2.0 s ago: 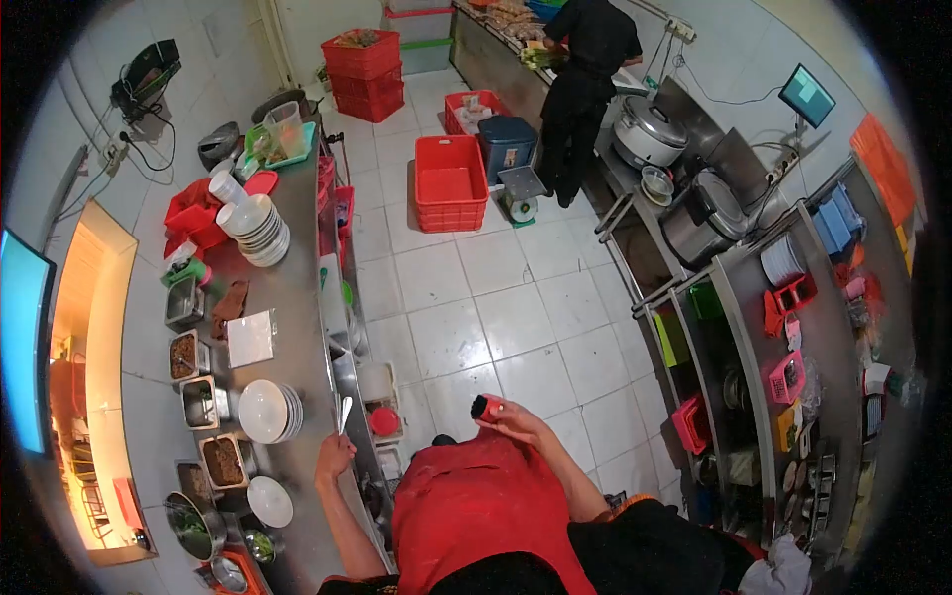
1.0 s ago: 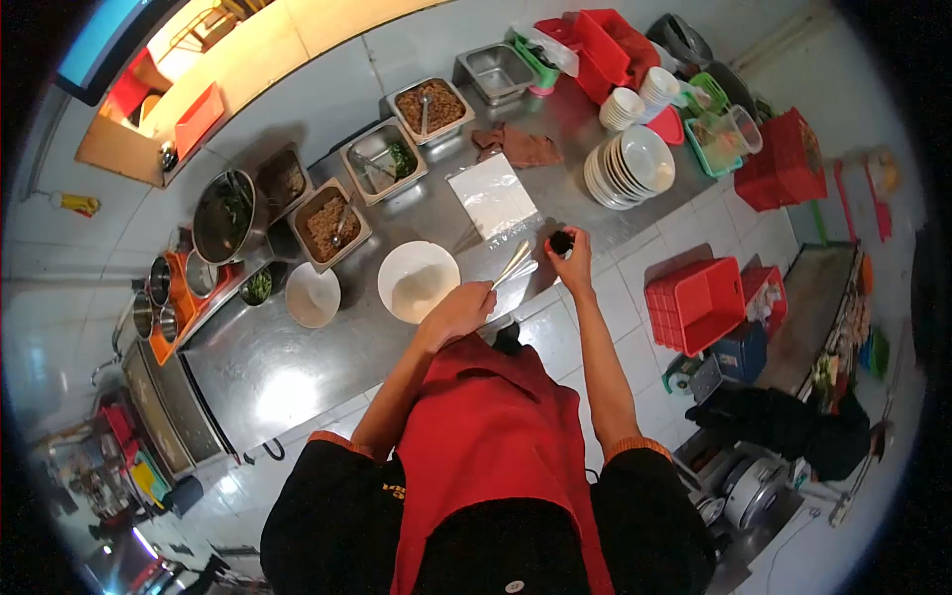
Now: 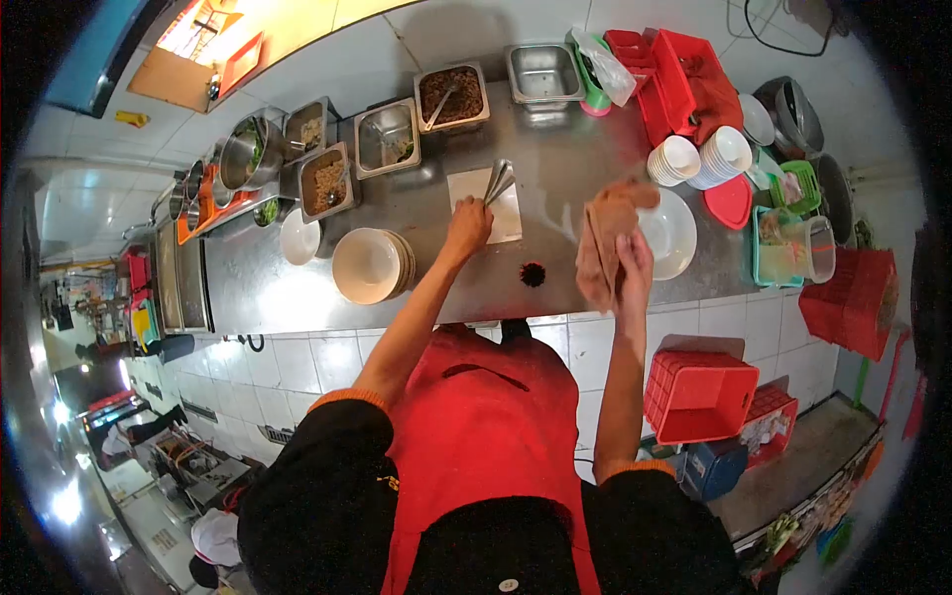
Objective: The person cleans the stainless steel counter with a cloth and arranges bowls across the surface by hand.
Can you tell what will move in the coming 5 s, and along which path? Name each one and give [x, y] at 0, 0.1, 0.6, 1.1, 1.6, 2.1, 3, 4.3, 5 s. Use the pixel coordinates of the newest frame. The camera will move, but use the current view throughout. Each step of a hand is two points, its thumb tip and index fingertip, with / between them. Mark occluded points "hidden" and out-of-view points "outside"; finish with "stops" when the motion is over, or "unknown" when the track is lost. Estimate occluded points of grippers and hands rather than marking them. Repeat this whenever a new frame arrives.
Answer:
brown cloth: [604, 245] [596, 267] [487, 357] [342, 404] [286, 446] [261, 394] [218, 360] [217, 260] [210, 282]
left hand: [490, 212]/[481, 211] [492, 204]/[482, 201] [447, 317]/[481, 303] [332, 419]/[324, 413] [285, 448]/[268, 439] [262, 406]/[256, 403] [202, 356]/[200, 351] [211, 247]/[204, 240] [207, 280]/[200, 276]
right hand: [619, 234]/[614, 221] [610, 267]/[603, 245] [486, 327]/[490, 335] [338, 383]/[351, 390] [277, 427]/[286, 429] [261, 381]/[270, 385] [223, 338]/[223, 329] [214, 245]/[213, 229] [207, 275]/[204, 264]

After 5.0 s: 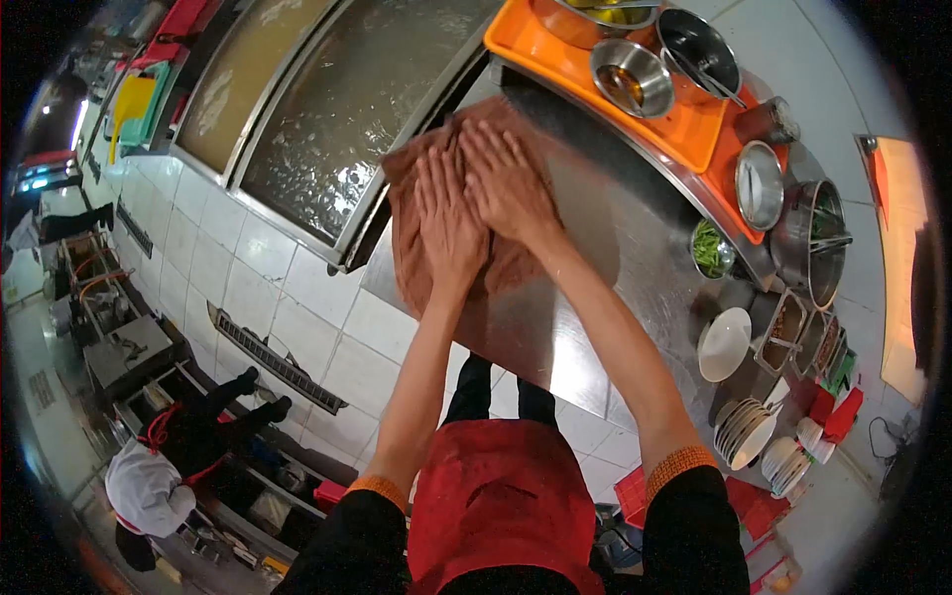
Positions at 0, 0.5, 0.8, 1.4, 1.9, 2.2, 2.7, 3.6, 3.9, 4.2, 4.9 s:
brown cloth: [469, 201] [450, 206] [418, 273] [443, 213] [466, 143] [474, 170] [522, 163] [504, 270] [527, 157] [575, 269] [609, 256]
left hand: [467, 190]/[442, 156] [454, 201]/[434, 163] [437, 285]/[396, 258] [458, 185]/[449, 145] [483, 98]/[479, 67] [501, 149]/[510, 115] [565, 124]/[549, 95] [512, 245]/[501, 205] [545, 105]/[530, 86] [592, 269]/[585, 248] [634, 219]/[623, 182]
right hand: [471, 177]/[469, 137] [451, 166]/[453, 123] [410, 271]/[399, 235] [466, 160]/[464, 138] [543, 273]/[537, 266] [554, 313]/[548, 308] [536, 358]/[532, 351] [591, 421]/[588, 417] [597, 420]/[596, 412] [613, 430]/[612, 419] [697, 461]/[693, 442]

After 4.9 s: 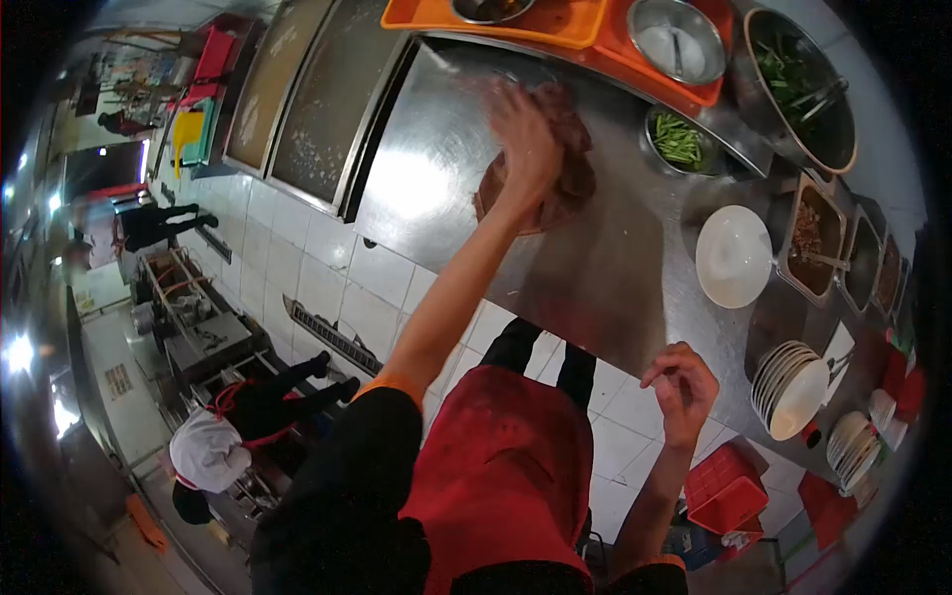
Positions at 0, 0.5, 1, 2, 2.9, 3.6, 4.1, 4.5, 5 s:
brown cloth: [543, 161] [454, 255] [316, 290] [408, 209] [563, 248] [598, 142] [650, 177] [658, 211] [659, 234]
small steel bowl of green vegetables: [678, 140] [678, 140] [678, 140] [678, 140] [678, 140] [683, 140] [720, 146] [710, 144] [717, 149]
left hand: [556, 119]/[533, 89] [445, 219]/[444, 215] [283, 262]/[290, 240] [425, 213]/[406, 178] [540, 201]/[538, 175] [605, 98]/[582, 65] [667, 150]/[659, 111] [668, 198]/[660, 150] [667, 207]/[662, 162]
right hand: [664, 384]/[661, 361] [600, 373]/[597, 354] [612, 367]/[609, 349] [550, 357]/[544, 341] [683, 421]/[691, 389] [650, 161]/[676, 148] [695, 189]/[698, 171] [698, 187]/[701, 182] [726, 174]/[726, 167]

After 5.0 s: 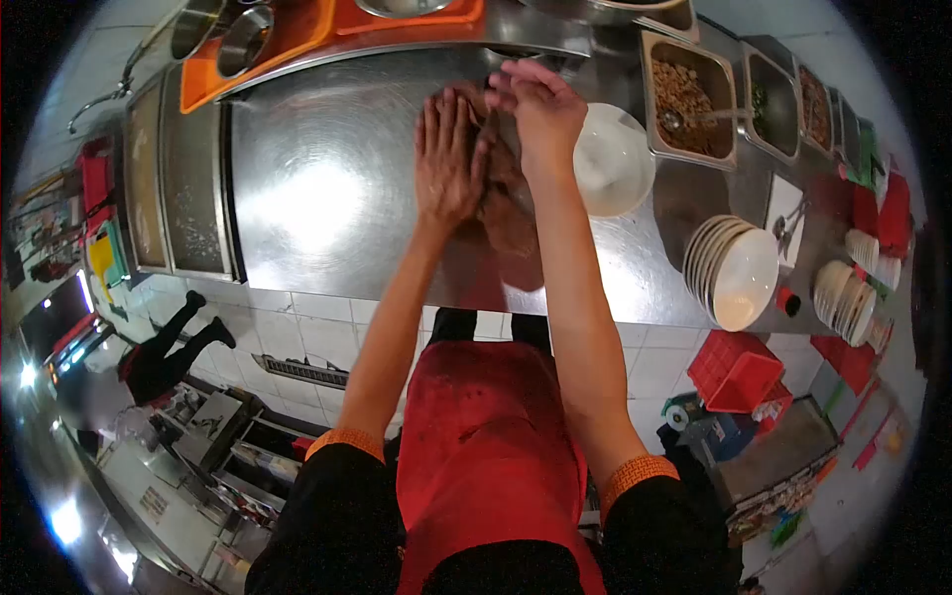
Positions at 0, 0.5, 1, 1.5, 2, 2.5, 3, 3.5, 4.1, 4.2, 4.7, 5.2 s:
brown cloth: [488, 171] [483, 245] [548, 198] [646, 293] [341, 289] [359, 150] [603, 255] [522, 332] [340, 342] [341, 338] [368, 327] [343, 327]
white ceramic bowl: [610, 159] [598, 157] [608, 354] [621, 396] [601, 379] [653, 377] [638, 400] [609, 331] [509, 201] [506, 189] [199, 217] [191, 234]
left hand: [485, 140]/[461, 99] [486, 225]/[467, 180] [569, 182]/[567, 136] [642, 318]/[658, 282] [345, 291]/[319, 270] [387, 145]/[380, 113] [620, 291]/[637, 261] [510, 318]/[523, 324] [309, 336]/[328, 321] [309, 331]/[328, 316] [343, 317]/[359, 308] [339, 328]/[344, 323]
right hand: [530, 76]/[527, 69] [618, 195]/[608, 205] [629, 363]/[617, 367] [632, 406]/[619, 403] [618, 394]/[606, 392] [657, 390]/[645, 386] [647, 415]/[634, 407] [625, 367]/[610, 366] [570, 238]/[568, 204] [577, 233]/[572, 192] [244, 261]/[168, 246] [217, 250]/[174, 238]

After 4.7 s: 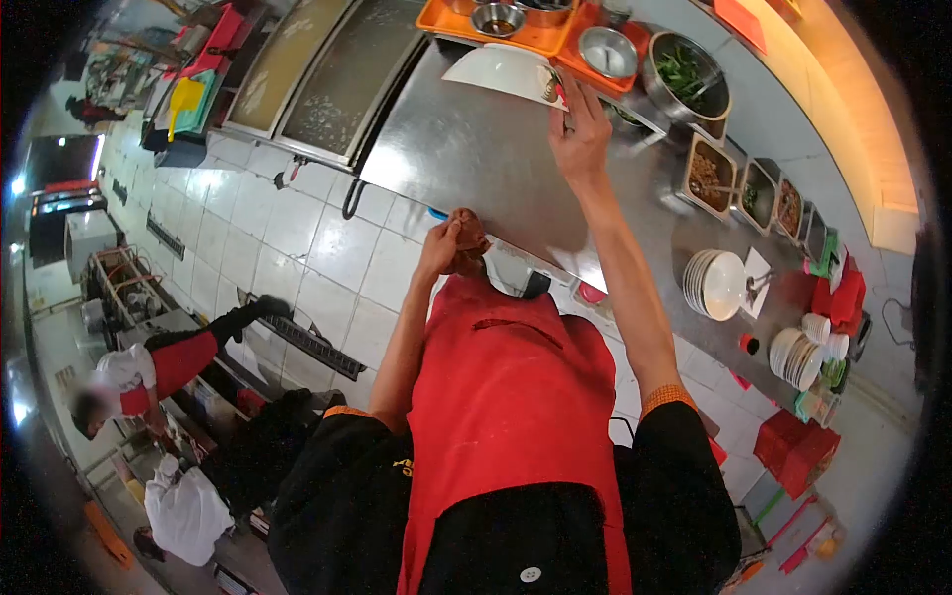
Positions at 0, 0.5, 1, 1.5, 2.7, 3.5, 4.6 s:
brown cloth: [466, 239] [442, 234] [418, 187] [457, 149] [446, 132] [445, 197] [565, 238]
white ceramic bowl: [506, 76] [462, 89] [553, 119] [653, 264] [594, 274] [577, 312] [685, 270]
left hand: [456, 220]/[461, 226] [443, 230]/[439, 233] [415, 168]/[407, 165] [479, 138]/[474, 112] [461, 113]/[456, 89] [452, 176]/[449, 147] [591, 234]/[603, 211]
right hand: [558, 104]/[564, 70] [494, 98]/[491, 71] [568, 121]/[566, 121] [651, 251]/[643, 251] [590, 241]/[580, 247] [612, 292]/[602, 294] [679, 263]/[666, 263]

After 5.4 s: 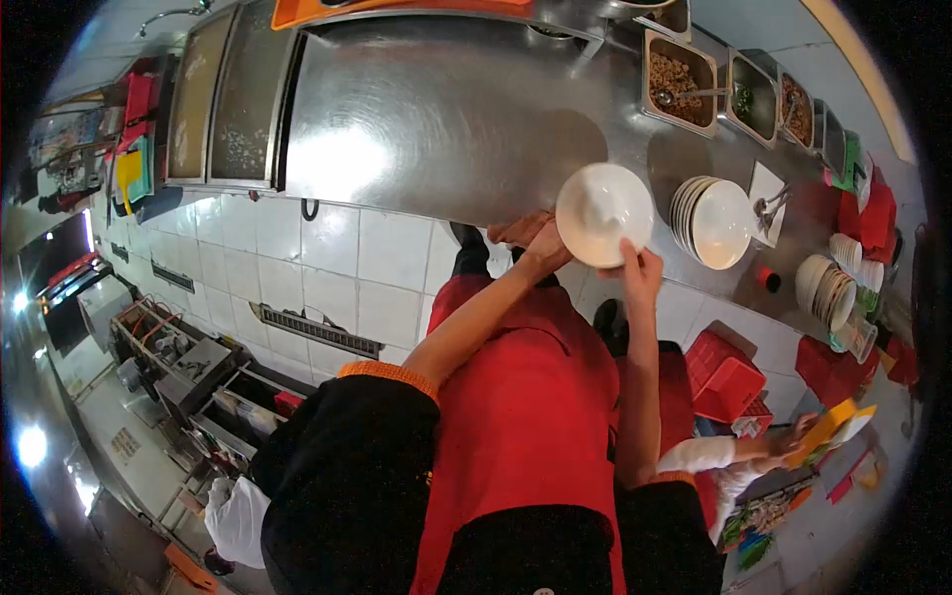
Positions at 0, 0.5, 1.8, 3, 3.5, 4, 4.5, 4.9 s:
small red bottle with black cap: [768, 278] [768, 278] [768, 278] [768, 278] [768, 278] [768, 278] [768, 283] [657, 280]
brown cloth: [524, 232] [409, 180] [489, 178] [359, 132] [351, 148] stops
white ceramic bowl: [604, 214] [485, 100] [440, 70] stops
white ceramic bowl: [721, 223] [721, 223] [722, 228] [641, 135] [486, 131] [464, 171] [396, 184] [403, 209]
left hand: [579, 240]/[594, 215] [419, 191]/[425, 154] [513, 173]/[543, 144] [356, 96]/[349, 85] [377, 129]/[385, 116] [438, 141]/[445, 159] [382, 164]/[387, 171] [372, 194]/[378, 198]
right hand: [624, 239]/[613, 240] [528, 124]/[521, 134] [742, 240]/[753, 243] [676, 184]/[685, 186] [512, 157]/[524, 152] [625, 274]/[618, 273] [760, 268]/[772, 283] [653, 287]/[658, 274]

